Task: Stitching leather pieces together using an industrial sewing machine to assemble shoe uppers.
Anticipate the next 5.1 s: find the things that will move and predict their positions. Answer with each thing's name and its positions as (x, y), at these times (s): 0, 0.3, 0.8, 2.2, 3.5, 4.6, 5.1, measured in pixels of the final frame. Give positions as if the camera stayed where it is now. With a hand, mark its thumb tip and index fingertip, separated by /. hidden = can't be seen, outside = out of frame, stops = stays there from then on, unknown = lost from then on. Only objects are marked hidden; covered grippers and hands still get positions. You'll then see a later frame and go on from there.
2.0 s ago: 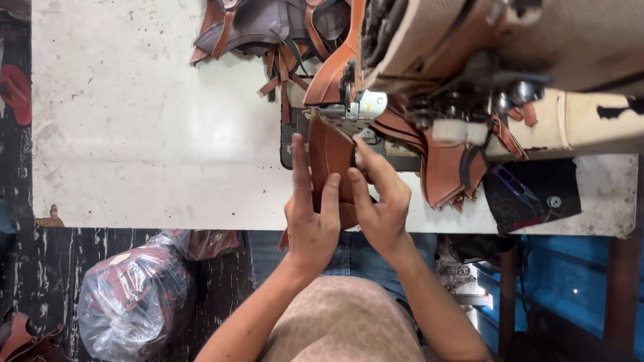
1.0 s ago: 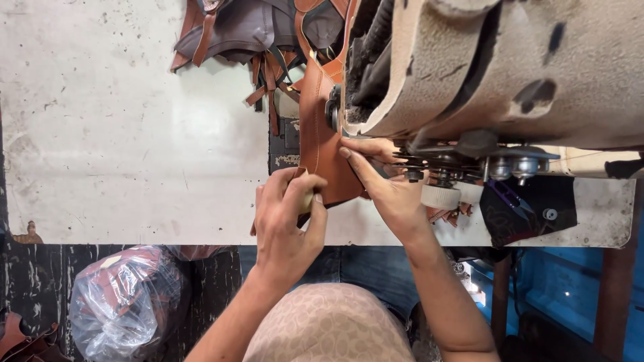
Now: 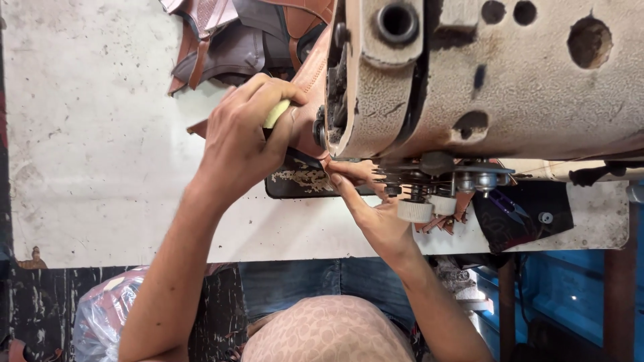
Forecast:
brown leather shoe upper: (305, 121) (285, 110) (279, 178) (300, 107) (297, 16) stops
brown leather shoe upper: hidden hidden hidden hidden (295, 174) (304, 123) (267, 122)
left hand: (293, 115)/(298, 101) (275, 127)/(280, 119) (300, 189)/(297, 181) (292, 177)/(278, 125) (317, 195)/(301, 194) (286, 121)/(283, 111) (282, 153)/(280, 144)
right hand: (334, 180)/(328, 166) (358, 189)/(352, 168) (337, 177)/(336, 161) (436, 173)/(442, 160) (333, 174)/(329, 160) (333, 177)/(330, 166) (358, 175)/(350, 154)

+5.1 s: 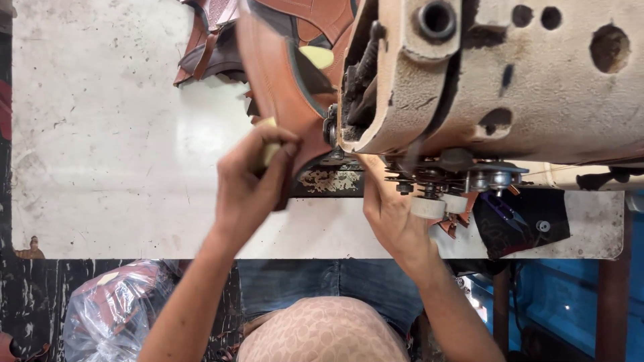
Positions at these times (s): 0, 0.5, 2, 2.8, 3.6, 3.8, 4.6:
brown leather shoe upper: (292, 116) (285, 169) (317, 76) stops
brown leather shoe upper: hidden hidden (329, 206) (317, 169) (317, 131) (322, 114) (292, 148)
left hand: (294, 149)/(292, 140) (316, 187)/(313, 176) (330, 209)/(296, 171) (325, 195)/(305, 203) (300, 135)/(307, 123) (308, 122)/(315, 112) (298, 171)/(299, 162)
right hand: (368, 174)/(361, 152) (342, 174)/(339, 160) (343, 208)/(360, 172) (344, 174)/(339, 162) (344, 172)/(339, 160) (343, 180)/(339, 162) (366, 166)/(361, 152)

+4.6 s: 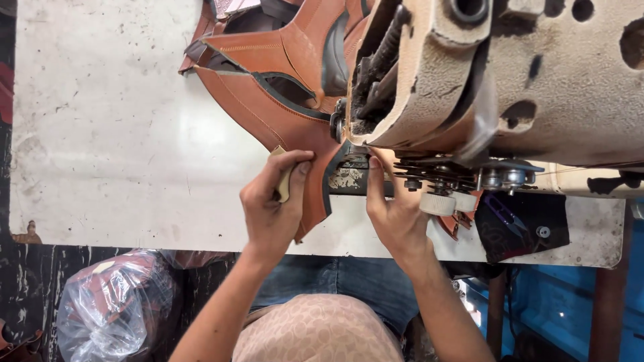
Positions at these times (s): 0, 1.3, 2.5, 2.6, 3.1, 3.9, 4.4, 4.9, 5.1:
brown leather shoe upper: (302, 141) (319, 111) (292, 65) stops
brown leather shoe upper: hidden hidden (339, 203) (340, 200) (331, 166) (325, 137) (324, 93) (301, 151) (309, 153)
left hand: (305, 165)/(307, 156) (327, 203)/(297, 159) (324, 188)/(316, 145) (322, 182)/(316, 139) (335, 197)/(321, 202) (314, 129)/(320, 116) (306, 104)/(315, 93) (313, 172)/(313, 163) (322, 177)/(321, 162)
right hand: (373, 163)/(369, 148) (357, 171)/(353, 158) (355, 172)/(356, 155) (354, 172)/(353, 156) (356, 168)/(351, 155) (351, 167)/(346, 157) (362, 171)/(356, 152) (362, 167)/(359, 152) (353, 172)/(350, 158)

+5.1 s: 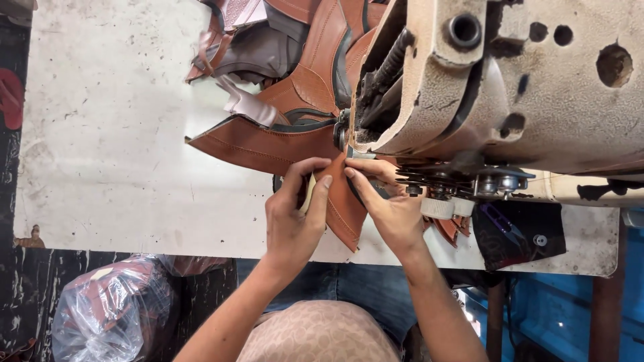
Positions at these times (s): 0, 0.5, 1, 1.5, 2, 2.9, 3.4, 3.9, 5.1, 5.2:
brown leather shoe upper: (312, 156) (307, 117) (325, 92) (331, 77) stops
brown leather shoe upper: hidden hidden hidden (388, 212) (344, 202) (329, 165) (331, 133) (318, 107) (320, 130) (317, 121)
left hand: (325, 179)/(324, 164) (339, 208)/(297, 162) (319, 177)/(299, 128) (327, 189)/(328, 170) (327, 181)/(325, 144) (308, 183)/(305, 176) (315, 127)/(318, 117) (297, 118)/(302, 114) (342, 207)/(296, 164) (332, 200)/(300, 159)
right hand: (353, 175)/(351, 162) (354, 177)/(349, 164) (438, 173)/(437, 162) (374, 209)/(399, 176) (352, 174)/(349, 159) (353, 172)/(348, 161) (354, 172)/(349, 163) (393, 180)/(376, 158) (355, 173)/(349, 161) (357, 173)/(351, 161)

